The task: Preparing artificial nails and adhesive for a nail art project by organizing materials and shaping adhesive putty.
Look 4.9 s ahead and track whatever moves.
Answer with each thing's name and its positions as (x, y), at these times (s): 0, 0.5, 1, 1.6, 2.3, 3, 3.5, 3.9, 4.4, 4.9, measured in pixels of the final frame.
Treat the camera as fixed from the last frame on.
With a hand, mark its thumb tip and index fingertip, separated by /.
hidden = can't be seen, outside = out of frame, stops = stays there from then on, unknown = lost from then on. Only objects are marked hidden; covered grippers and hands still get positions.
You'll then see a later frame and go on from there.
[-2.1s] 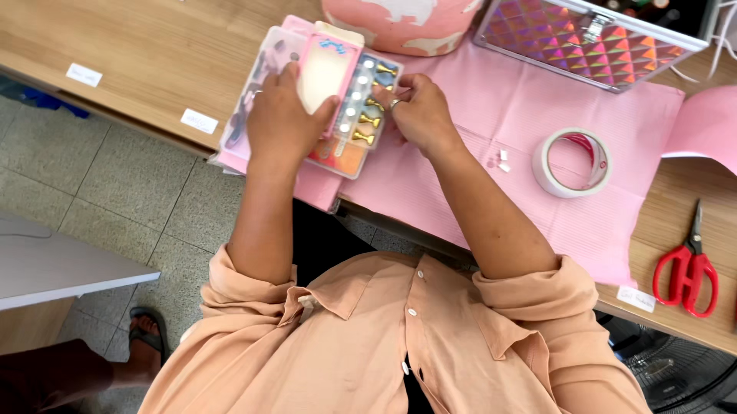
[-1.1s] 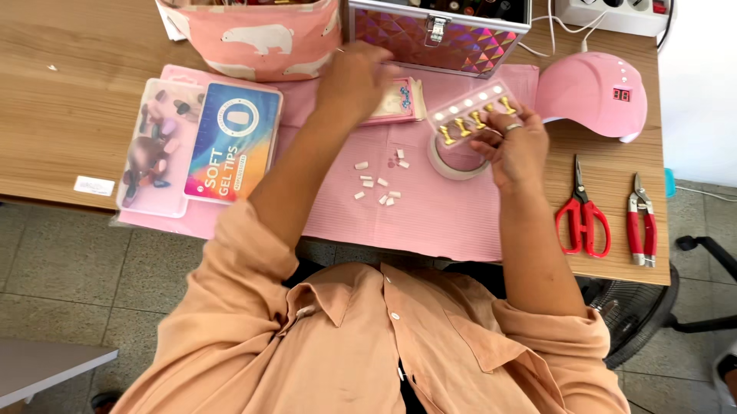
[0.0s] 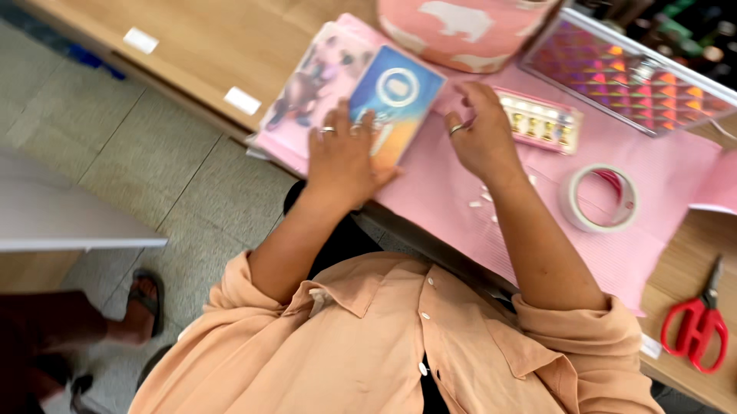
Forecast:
blue Soft Gel Tips box: (389, 109) (410, 136) (453, 229) (487, 160) (489, 144) (488, 144) (488, 148) (473, 158) stops
bunch of small white adhesive pieces: (485, 201) (485, 201) (485, 201) (485, 201) (496, 197) hidden hidden hidden (536, 225) hidden
left hand: (395, 173)/(367, 115) (378, 198)/(398, 136) (394, 262)/(456, 221) (436, 190)/(485, 154) (446, 165)/(486, 130) (441, 161)/(488, 130) (444, 171)/(484, 134) (431, 194)/(469, 154) (438, 188)/(446, 162) (427, 173)/(446, 161)
right hand: (450, 116)/(455, 85) (461, 157)/(467, 136) (489, 293)/(509, 259) (521, 206)/(539, 183) (471, 205)/(527, 173) (482, 189)/(495, 179) (525, 216)/(527, 217) (488, 202)/(496, 184) (476, 196)/(481, 176) (497, 198)/(497, 190)

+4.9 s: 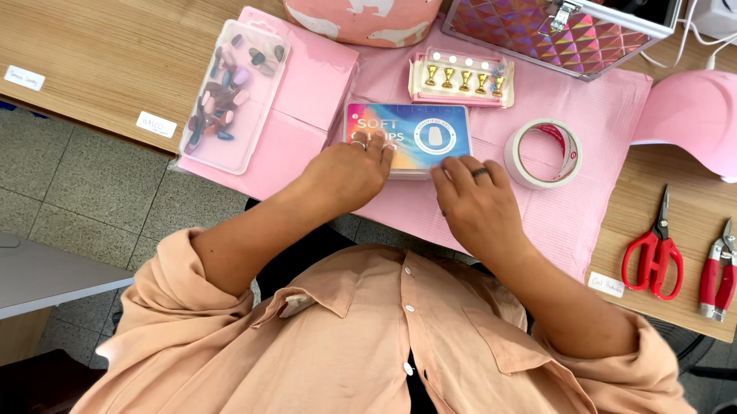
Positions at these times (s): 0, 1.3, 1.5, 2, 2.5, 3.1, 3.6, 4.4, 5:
left hand: (370, 164)/(388, 148) (421, 146)/(419, 146) (436, 181)/(433, 167) (451, 180)/(450, 165) (454, 165)/(451, 162) (458, 157)/(456, 157) (416, 144)/(415, 147) (395, 146)/(396, 149) (461, 210)/(458, 210)
right hand: (442, 178)/(440, 171) (483, 209)/(502, 185) (462, 224)/(495, 181) (472, 209)/(479, 199) (475, 207)/(486, 208) (484, 205)/(491, 207) (477, 207)/(491, 215) (483, 202)/(494, 209) (483, 204)/(492, 209)

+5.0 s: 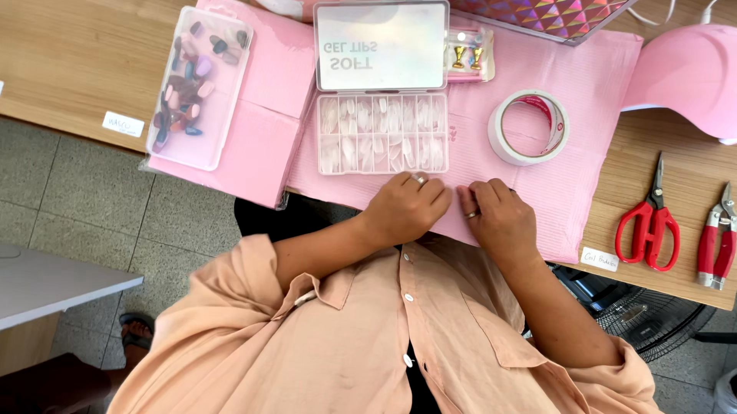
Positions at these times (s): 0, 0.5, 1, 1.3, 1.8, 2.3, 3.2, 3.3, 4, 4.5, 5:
bunch of small white adhesive pieces: hidden hidden (465, 196) hidden hidden hidden hidden hidden (478, 204) stops
left hand: (442, 195)/(439, 195) (387, 165)/(380, 165) (372, 153)/(376, 154) (371, 155)/(372, 157) (368, 158)/(367, 157) (381, 163)/(381, 164) (371, 151)/(372, 151) (371, 151)/(372, 153) (387, 154)/(384, 152) (458, 192)/(462, 191) (450, 196)/(447, 198)
right hand: (465, 187)/(476, 192) (455, 182)/(466, 180) (463, 196)/(469, 184) (454, 189)/(453, 185) (462, 191)/(454, 185) (460, 196)/(452, 188) (465, 196)/(455, 191) (468, 195)/(458, 189) (482, 188)/(474, 182) (487, 200)/(491, 187) (472, 209)/(475, 201)

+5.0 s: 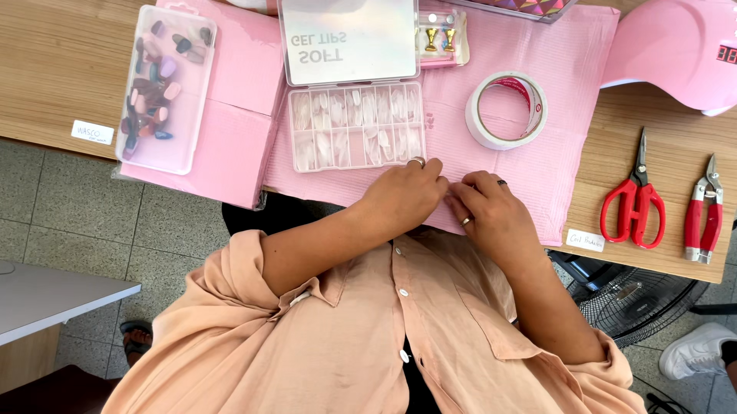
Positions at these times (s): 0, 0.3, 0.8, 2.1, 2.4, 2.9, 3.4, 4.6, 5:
left hand: (430, 186)/(427, 188) (415, 183)/(415, 189) (355, 153)/(354, 146) (341, 165)/(346, 158) (351, 174)/(350, 164) (325, 162)/(330, 148) (321, 154)/(328, 139) (350, 149)/(347, 147) (304, 103)/(306, 98)
right hand: (453, 197)/(455, 190) (459, 189)/(460, 186) (459, 182)/(460, 180) (358, 136)/(361, 132) (356, 127)/(358, 124) (354, 136)/(359, 136) (366, 142)/(356, 125) (477, 187)/(478, 183) (476, 184)/(473, 177)

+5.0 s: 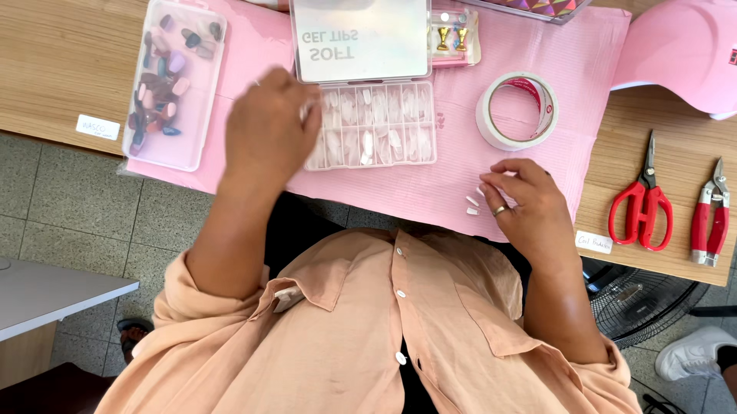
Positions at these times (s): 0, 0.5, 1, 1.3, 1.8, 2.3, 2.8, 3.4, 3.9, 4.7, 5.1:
blue Soft Gel Tips box: (368, 120) (367, 118) (351, 128) (360, 125) (367, 129) (254, 98) (244, 83) stops
clear plastic tray of gold nail stands: (453, 33) (453, 33) (453, 33) (453, 33) (453, 33) (453, 33) (453, 33) (435, 39) (440, 153) (461, 139) (455, 141)
white tape roll: (517, 110) (517, 110) (517, 110) (517, 110) (517, 110) (517, 110) (517, 110) (517, 110) (517, 110) (641, 166) (642, 168)
clear base strip with round magnets: (449, 16) (449, 16) (449, 16) (449, 16) (449, 16) (449, 16) (449, 16) (438, 22) (441, 137) (464, 125) (459, 127)
gold nail stand: (462, 39) (462, 39) (462, 39) (462, 39) (462, 39) (462, 39) (462, 39) (463, 50) (463, 166) (487, 158) (485, 156)
left hand: (316, 101)/(317, 96) (277, 41)/(287, 11) (275, 106)/(292, 133) (331, 163)/(333, 160) (329, 183)/(343, 99) (288, 159)/(215, 120) (335, 121)/(294, 49) (397, 58)/outside (399, 173)/(428, 121) (420, 166)/(446, 107) (422, 170)/(437, 110)
right hand: (486, 185)/(483, 178) (434, 75)/(431, 44) (453, 80)/(443, 101) (398, 158)/(397, 155) (410, 161)/(432, 127) (284, 74)/(270, 40) (470, 68)/(471, 50) (458, 74)/(463, 6) (492, 163)/(503, 132) (616, 200)/(630, 186) (489, 158)/(495, 140)

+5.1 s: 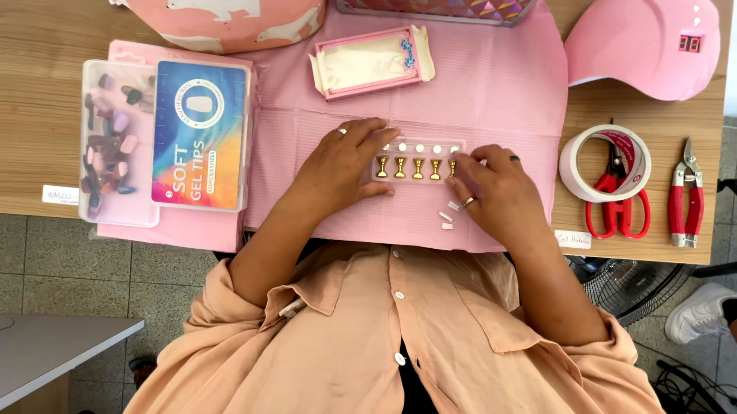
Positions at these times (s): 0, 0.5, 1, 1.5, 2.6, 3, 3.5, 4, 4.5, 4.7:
clear plastic tray of gold nail stands: (417, 163) (393, 168) (396, 172) (406, 170) (411, 176) (398, 183) stops
clear base strip with round magnets: (419, 148) (395, 155) (398, 158) (409, 156) (415, 163) (414, 142) (425, 128) (416, 135) stops
gold nail stand: (453, 169) (477, 148) (447, 152) (463, 164) (453, 180) (446, 190) (452, 187) (452, 137) stops
left hand: (391, 193)/(396, 133) (361, 195)/(367, 143) (367, 196)/(369, 147) (385, 158)/(381, 153) (391, 159)/(390, 158) (387, 149)/(391, 138) (406, 141)/(412, 122) (398, 145)/(403, 133) (389, 203)/(392, 162) (387, 208)/(389, 176)
right hand: (454, 174)/(457, 156) (469, 154)/(479, 144) (453, 155)/(446, 149) (457, 167)/(456, 161) (448, 185)/(445, 176) (448, 194)/(442, 186) (451, 191)/(447, 183) (458, 135)/(454, 127) (415, 211)/(418, 188) (410, 207)/(415, 187)

